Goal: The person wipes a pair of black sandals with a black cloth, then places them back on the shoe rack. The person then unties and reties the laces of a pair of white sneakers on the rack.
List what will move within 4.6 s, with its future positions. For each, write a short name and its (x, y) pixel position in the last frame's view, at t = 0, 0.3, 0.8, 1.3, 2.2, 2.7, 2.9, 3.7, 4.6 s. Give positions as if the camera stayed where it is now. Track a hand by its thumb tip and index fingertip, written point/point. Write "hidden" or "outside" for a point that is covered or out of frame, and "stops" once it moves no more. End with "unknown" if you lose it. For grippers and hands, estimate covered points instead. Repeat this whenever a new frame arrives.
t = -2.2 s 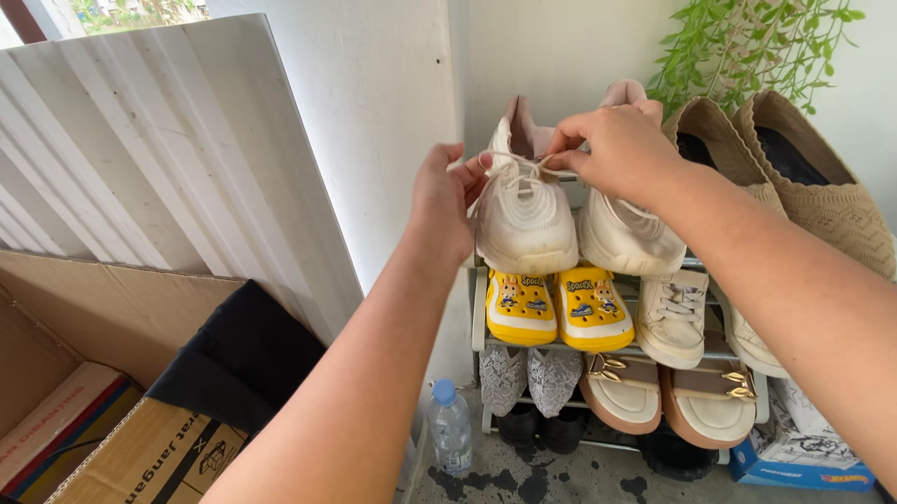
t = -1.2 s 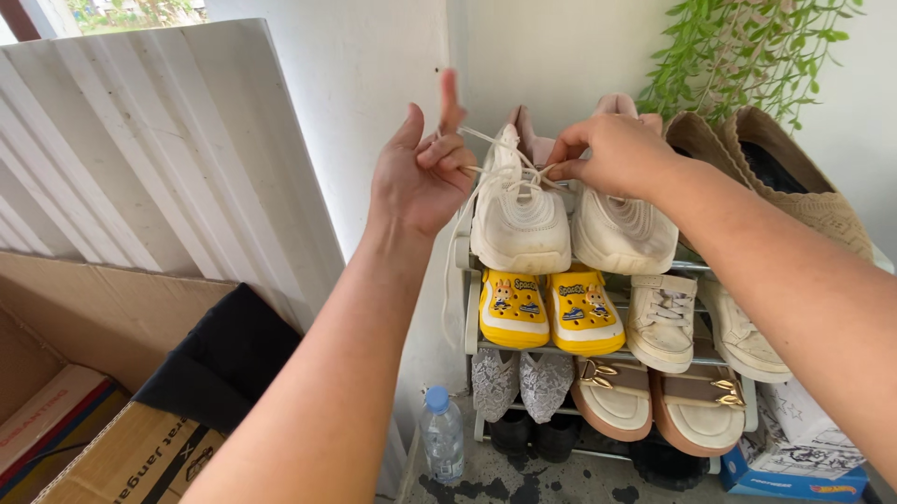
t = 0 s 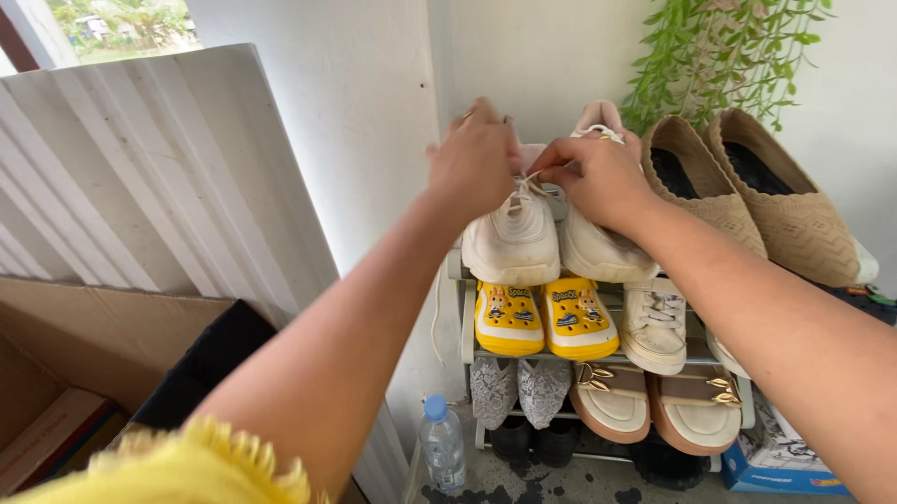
left hand: (507, 172)/(505, 160) (470, 158)/(468, 162) (509, 188)/(514, 185) (509, 198)/(513, 183) (501, 207)/(508, 196) (508, 198)/(514, 185) (503, 183)/(494, 160) (519, 219)/(495, 171) (523, 201)/(499, 165)
right hand: (539, 175)/(537, 173) (536, 177)/(538, 169) (529, 197)/(540, 194) (525, 198)/(537, 197) (528, 208)/(537, 206) (527, 200)/(522, 170) (532, 192)/(527, 174) (508, 196)/(515, 177) (513, 192)/(513, 187)

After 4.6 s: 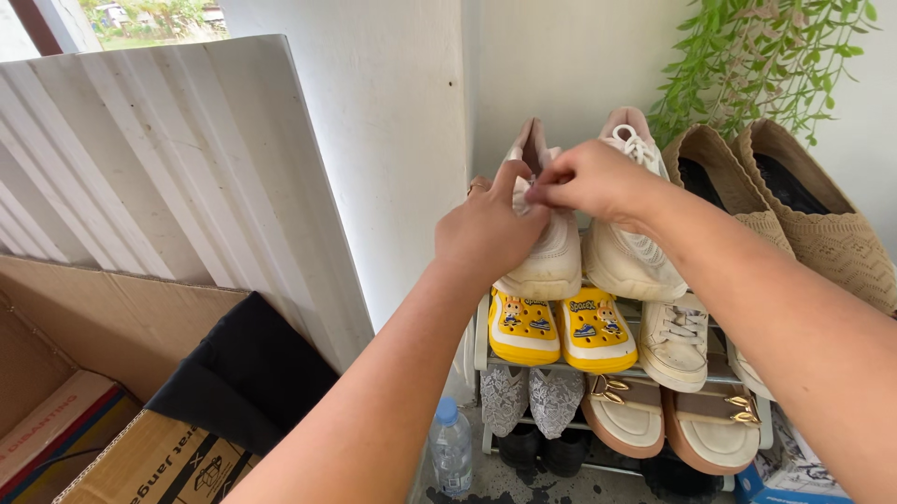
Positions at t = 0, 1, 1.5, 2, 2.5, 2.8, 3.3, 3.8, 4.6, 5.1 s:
left hand: (549, 210)/(524, 171) (573, 222)/(513, 177) (567, 217)/(509, 178) (564, 215)/(511, 172) (562, 220)/(524, 179) (571, 219)/(518, 178) (521, 184)/(512, 174) (515, 197)/(510, 197) (523, 172)/(506, 177) (516, 190)/(509, 189)
right hand: (537, 199)/(536, 193) (547, 175)/(563, 198) (671, 122)/(663, 121) (699, 135)/(701, 143) (539, 198)/(538, 190) (575, 175)/(585, 168) (581, 174)/(563, 168) (540, 198)/(535, 190) (537, 189)/(539, 181) (535, 190)/(533, 183)

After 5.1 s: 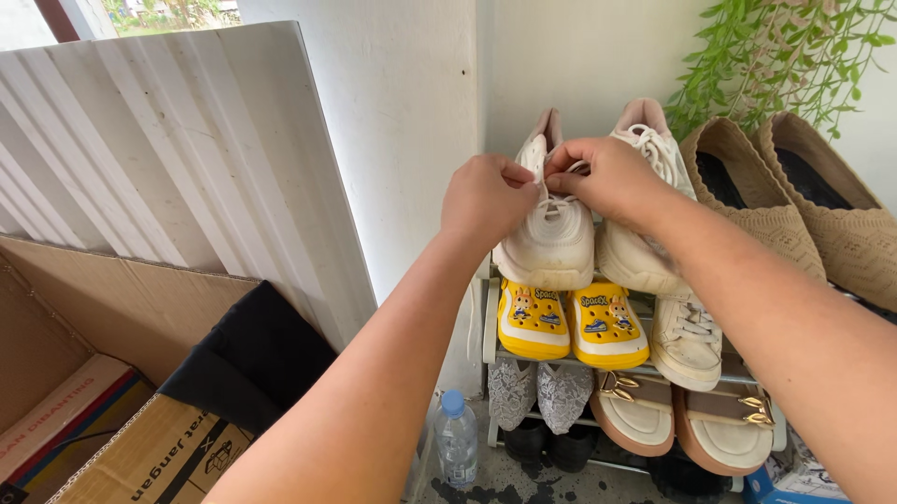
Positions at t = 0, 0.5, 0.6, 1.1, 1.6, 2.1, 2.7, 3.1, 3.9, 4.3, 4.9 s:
white chunky lace-up sneaker: (545, 213) (546, 219) (545, 219) (543, 207) (547, 208) (553, 206) (544, 204) (544, 191) (571, 167) (598, 158) (612, 144)
left hand: (530, 186)/(524, 185) (535, 191)/(525, 197) (540, 181)/(521, 194) (539, 194)/(528, 180) (537, 215)/(542, 206) (546, 186)/(547, 179) (495, 124)/(510, 157) (462, 133)/(477, 111) (536, 152)/(542, 184) (645, 147)/(543, 142) (605, 152)/(566, 132)
right hand: (549, 186)/(548, 180) (550, 206)/(552, 191) (548, 200)/(554, 188) (669, 174)/(681, 150) (571, 192)/(557, 183) (585, 170)/(587, 166) (592, 173)/(593, 169) (589, 165)/(596, 163) (628, 132)/(635, 129) (658, 108)/(617, 128) (671, 106)/(659, 99)

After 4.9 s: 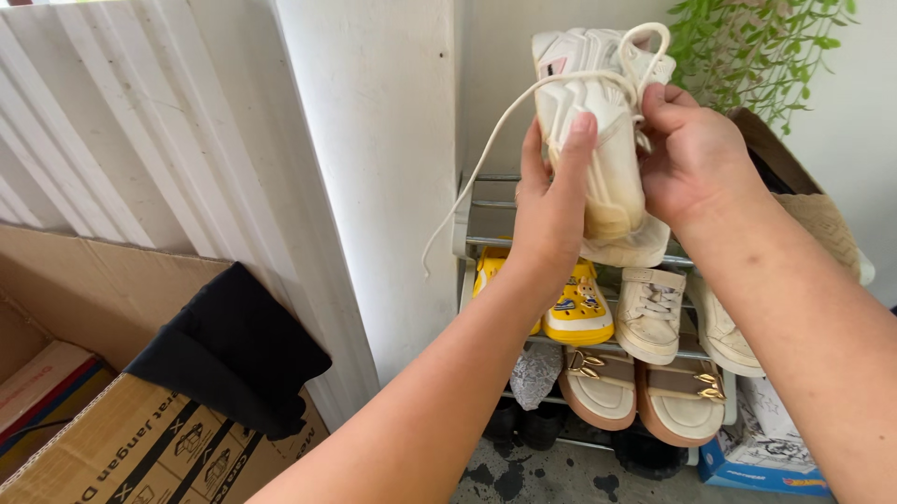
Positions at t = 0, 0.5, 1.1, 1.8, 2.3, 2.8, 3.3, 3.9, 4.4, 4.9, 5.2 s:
white chunky lace-up sneaker: (596, 126) (569, 118) (569, 124) (523, 183) (528, 185) (521, 178) (523, 196) (526, 194) (533, 191) (528, 195) (526, 198)
left hand: (587, 132)/(550, 112) (523, 134)/(518, 119) (517, 144)/(519, 127) (485, 144)/(463, 107) (514, 155)/(509, 147) (340, 128)/(348, 132) (485, 156)/(480, 142) (532, 167)/(526, 168) (530, 173)/(534, 161) (524, 193)/(539, 178) (522, 188)/(533, 178)
right hand: (656, 90)/(645, 82) (626, 80)/(619, 76) (624, 91)/(618, 88) (534, 118)/(524, 134) (556, 144)/(533, 135) (561, 145)/(560, 135) (548, 171)/(536, 165) (559, 167)/(550, 164) (565, 178)/(567, 154) (548, 184)/(559, 184) (540, 172)/(555, 172)

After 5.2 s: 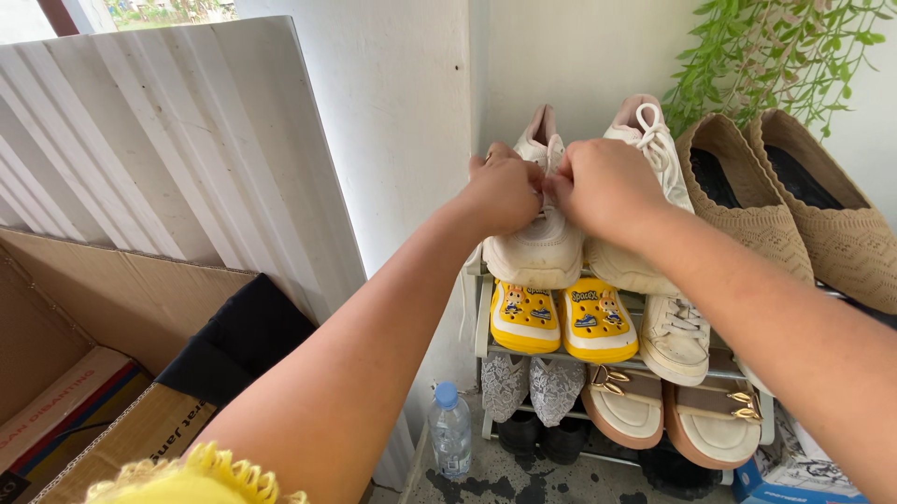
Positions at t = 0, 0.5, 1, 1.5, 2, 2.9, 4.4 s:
left hand: (531, 201)/(543, 190) (533, 203)/(540, 189) (531, 201)/(539, 193) (499, 164)/(494, 158) (545, 220)/(531, 167) (527, 174)/(498, 175) (518, 186)/(500, 182)
right hand: (548, 185)/(563, 184) (560, 197)/(564, 190) (554, 202)/(552, 185) (555, 188)/(557, 175) (547, 212)/(549, 203) (533, 183)/(530, 182) (789, 114)/(781, 102)

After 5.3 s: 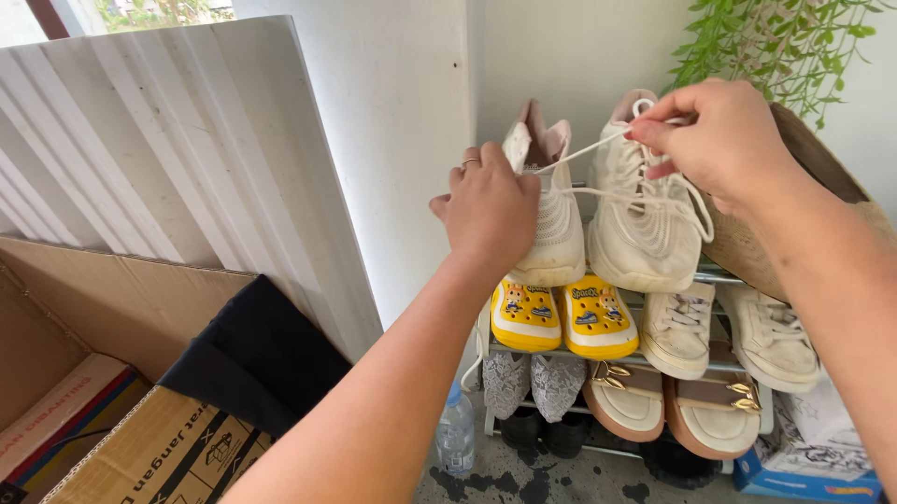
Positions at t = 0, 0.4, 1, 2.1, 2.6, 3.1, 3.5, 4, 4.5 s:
left hand: (525, 178)/(502, 166) (509, 164)/(504, 162) (512, 180)/(513, 175) (515, 187)/(507, 185) (501, 174)/(490, 180) (514, 181)/(506, 186) (513, 184)/(495, 183) (515, 175)/(505, 178) (502, 169)/(500, 167)
right hand: (625, 131)/(625, 130) (596, 137)/(597, 121) (534, 207)/(536, 182) (524, 163)/(533, 178) (535, 178)/(522, 171) (532, 197)/(540, 191) (531, 176)/(546, 171) (528, 188)/(541, 184) (525, 178)/(536, 177)

